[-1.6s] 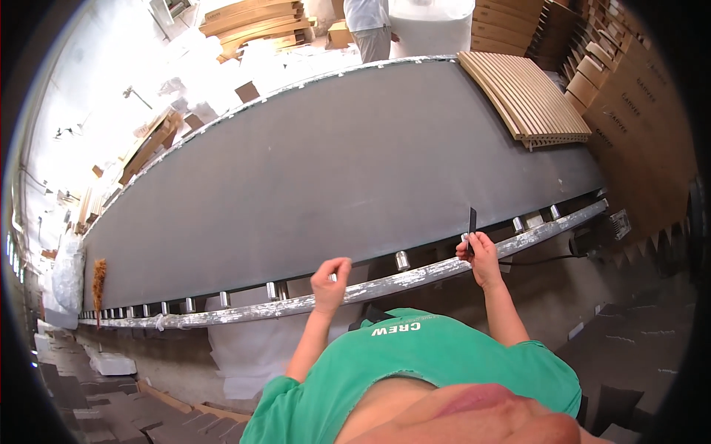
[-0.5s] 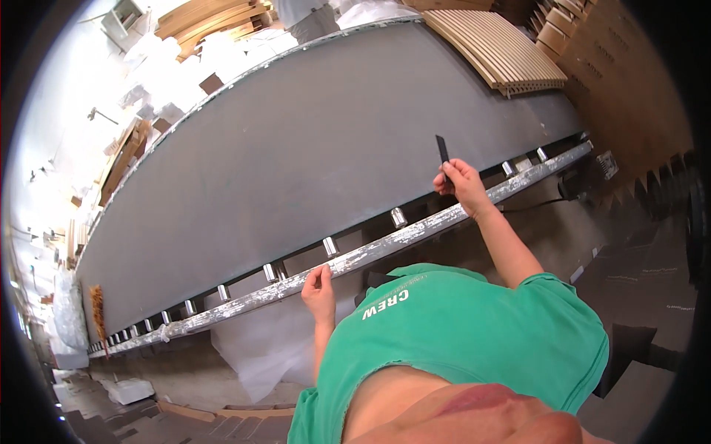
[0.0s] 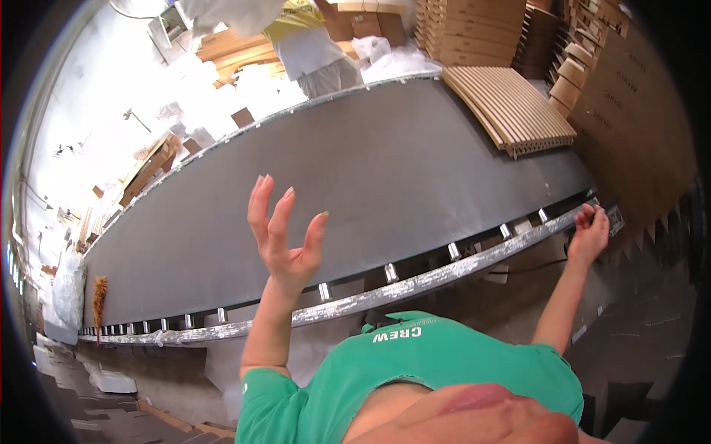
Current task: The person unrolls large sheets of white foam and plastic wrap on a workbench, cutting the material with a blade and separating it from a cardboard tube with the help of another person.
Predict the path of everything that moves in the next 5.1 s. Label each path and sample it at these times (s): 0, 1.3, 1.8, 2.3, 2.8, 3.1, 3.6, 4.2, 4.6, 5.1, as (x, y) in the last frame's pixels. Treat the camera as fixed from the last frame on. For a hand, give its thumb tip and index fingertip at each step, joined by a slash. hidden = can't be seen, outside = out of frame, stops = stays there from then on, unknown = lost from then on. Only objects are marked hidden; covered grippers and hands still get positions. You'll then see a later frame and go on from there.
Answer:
black cutter blade: hidden (364, 93) (407, 124) (400, 165) (550, 156) (440, 17) (203, 258) (165, 280) (423, 281) (371, 263)
large white foam roll: hidden (302, 152) (289, 173) (297, 177) (305, 143) (312, 146) (262, 187) (213, 209) stops
large clear plastic bag: hidden (307, 149) (297, 180) (296, 182) (303, 148) (303, 156) (264, 197) (265, 222) (322, 234) (318, 216)
left hand: (315, 213)/(289, 190) (249, 193)/(237, 179) (303, 316)/(291, 314) (183, 225)/(183, 240) (169, 211)/(171, 220) (152, 226)/(153, 232) (179, 280)/(179, 282) (235, 322)/(223, 316) (317, 351)/(311, 350) (283, 290)/(265, 270)
right hand: (599, 208)/(594, 205) (382, 108)/(378, 103) (412, 143)/(402, 127) (422, 179)/(423, 169) (548, 169)/(542, 175) (460, 42)/(460, 44) (233, 254)/(231, 247) (170, 269)/(165, 273) (443, 276)/(421, 272) (394, 271)/(375, 255)

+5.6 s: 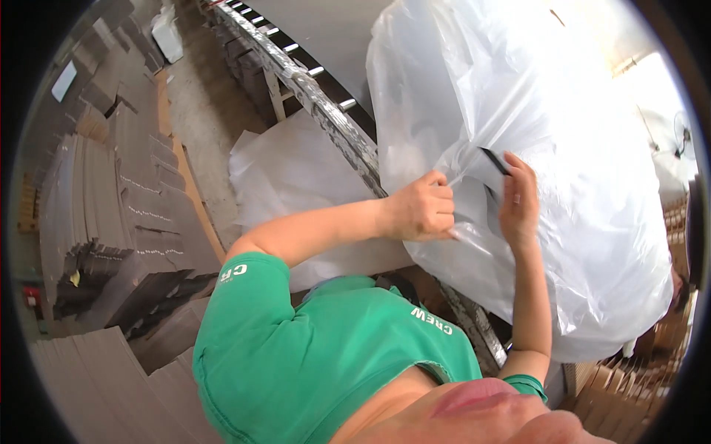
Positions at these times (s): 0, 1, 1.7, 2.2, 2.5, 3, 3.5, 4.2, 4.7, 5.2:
black cutter blade: (495, 162) hidden (464, 21) (411, 57) (451, 81) (536, 157) (446, 94) (555, 166) (622, 243) (550, 327)
large clear plastic bag: (517, 178) (513, 148) (499, 143) (474, 150) (488, 180) (500, 197) (474, 168) (470, 165) (504, 211) (545, 292)
left hand: (451, 236)/(431, 221) (425, 90)/(406, 63) (396, 59)/(396, 53) (345, 56)/(348, 53) (380, 84)/(382, 80) (469, 156)/(476, 139) (329, 93)/(330, 90) (339, 98)/(333, 96) (519, 287)/(528, 252) (522, 347)/(522, 346)
right hand: (510, 176)/(509, 169) (671, 162)/(675, 163) (493, 40)/(490, 34) (420, 55)/(420, 57) (540, 199)/(537, 202) (551, 174)/(549, 177) (460, 94)/(462, 93) (529, 27)/(533, 31) (622, 269)/(622, 265) (558, 342)/(560, 339)

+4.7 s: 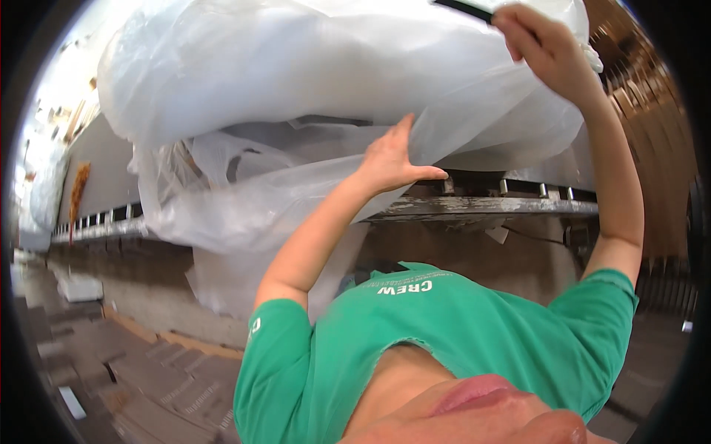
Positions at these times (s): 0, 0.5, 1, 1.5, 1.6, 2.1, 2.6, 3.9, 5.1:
black cutter blade: (464, 9) (513, 155) (587, 159) (628, 165) (595, 150) (560, 164) hidden hidden (597, 117)
large clear plastic bag: (344, 128) (463, 139) (458, 144) (462, 141) (433, 134) (443, 122) (518, 132) (552, 86) (486, 133)
left hand: (437, 163)/(411, 124) (507, 200)/(506, 200) (519, 216)/(523, 203) (516, 233)/(516, 196) (512, 210)/(498, 153) (543, 207)/(549, 195) (538, 219)/(553, 207) (547, 192)/(553, 182) (543, 217)/(547, 207)
right hand: (501, 32)/(496, 27) (537, 156)/(536, 153) (576, 186)/(578, 181) (634, 173)/(635, 171) (612, 168)/(612, 165) (578, 176)/(580, 173) (616, 159)/(617, 161) (557, 147)/(560, 146) (607, 128)/(606, 126)

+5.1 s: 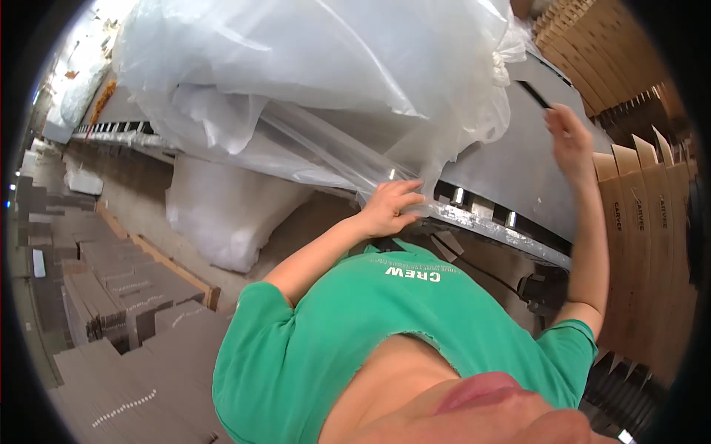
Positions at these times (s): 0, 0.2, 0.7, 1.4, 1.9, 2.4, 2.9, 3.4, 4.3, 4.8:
black cutter blade: (533, 94) (496, 45) (527, 47) (515, 52) (501, 64) (514, 11) hidden hidden (538, 88) (492, 99)
large white foam roll: (306, 61) (306, 61) (368, 3) outside outside (393, 1) (373, 14) (398, 18) (401, 14) (378, 34)
large clear plastic bag: (328, 94) (322, 72) (396, 25) (439, 19) (450, 19) (515, 28) (473, 21) (417, 64) (496, 73) (483, 89)
left hand: (411, 212)/(419, 202) (410, 157)/(411, 147) (426, 56)/(435, 21) (476, 11)/outside (432, 46)/(435, 2) (420, 62)/(427, 17) (406, 66)/(403, 30) (472, 51)/(481, 17) (499, 111)/(487, 68) (502, 131)/(495, 130)
right hand: (552, 114)/(553, 112) (499, 68)/(498, 64) (516, 55)/(511, 55) (512, 51)/(506, 54) (497, 67)/(491, 69) (511, 22)/(517, 21) (534, 4)/(527, 6) (535, 24)/(529, 27) (544, 103)/(547, 101) (509, 117)/(510, 115)

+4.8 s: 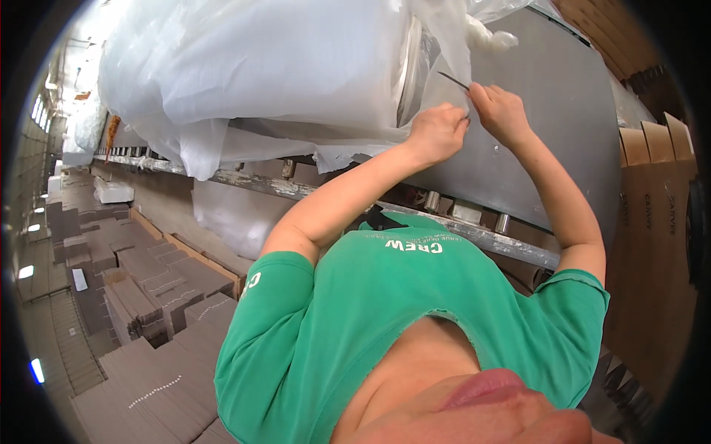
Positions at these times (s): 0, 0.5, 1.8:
black cutter blade: (454, 81) (460, 97) (523, 119)
large clear plastic bag: (433, 72) (443, 88) (453, 123)
left hand: (465, 124)/(457, 123) (470, 156)/(464, 144) (460, 197)/(463, 187)
right hand: (481, 101)/(482, 98) (490, 116)/(486, 109) (533, 130)/(529, 125)

